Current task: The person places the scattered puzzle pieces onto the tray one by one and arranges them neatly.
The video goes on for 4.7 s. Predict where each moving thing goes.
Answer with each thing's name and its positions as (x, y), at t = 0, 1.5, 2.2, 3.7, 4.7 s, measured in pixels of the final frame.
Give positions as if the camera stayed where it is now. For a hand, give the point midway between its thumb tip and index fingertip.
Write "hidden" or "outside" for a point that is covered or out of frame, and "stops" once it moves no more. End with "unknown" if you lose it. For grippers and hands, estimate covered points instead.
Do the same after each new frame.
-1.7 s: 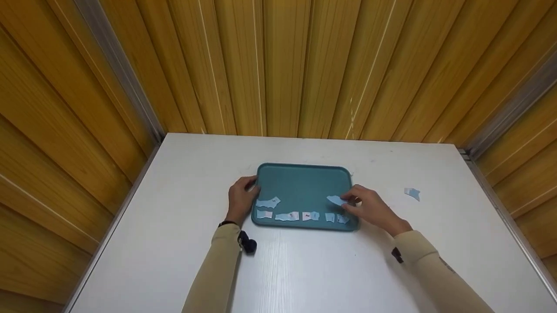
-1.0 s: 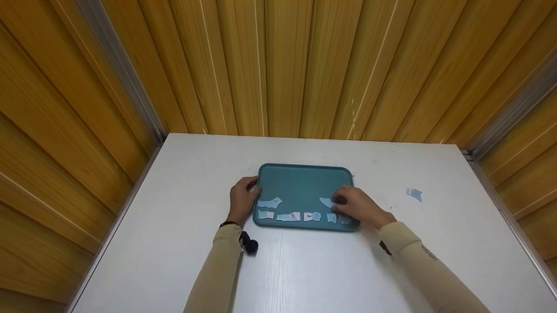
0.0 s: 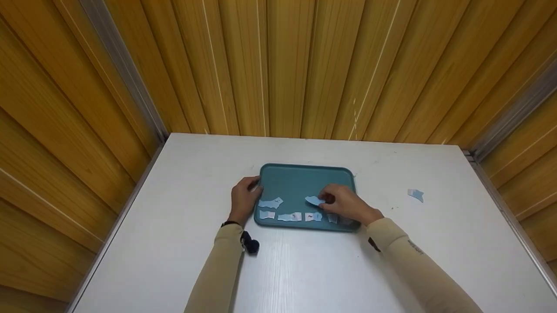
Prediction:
long light blue paper piece: (314, 201) (296, 205) stops
right hand: (323, 207) (308, 208) (338, 202) (397, 192) (404, 196)

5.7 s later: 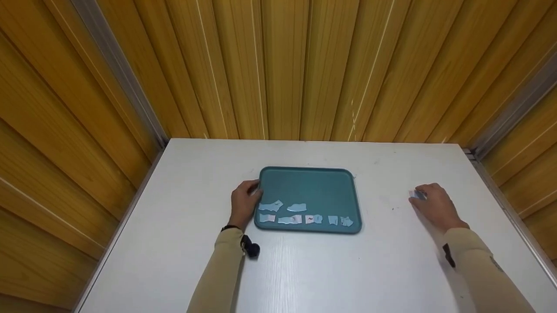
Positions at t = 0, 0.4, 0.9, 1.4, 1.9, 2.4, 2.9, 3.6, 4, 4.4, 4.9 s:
small blue and white paper piece: (417, 195) (417, 195) (417, 194) (416, 195) (415, 196) (413, 199) (413, 196) (403, 190) (391, 187) (382, 187) (368, 186)
right hand: (418, 198) (424, 199) (427, 200) (424, 199) (422, 203) (424, 206) (422, 203) (409, 196) (399, 193) (390, 192) (377, 191)

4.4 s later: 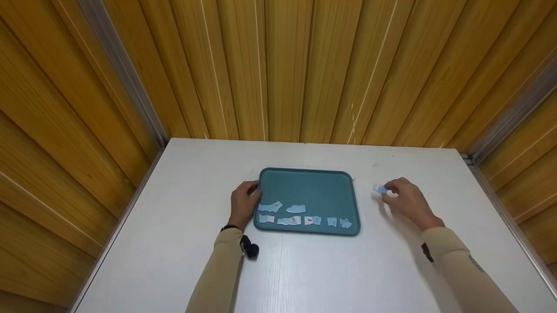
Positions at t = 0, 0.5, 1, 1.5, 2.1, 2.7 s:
small blue and white paper piece: (381, 190) (368, 188) (357, 187) (346, 190) (338, 193) (325, 201)
right hand: (389, 195) (376, 194) (365, 193) (355, 195) (346, 199) (333, 207)

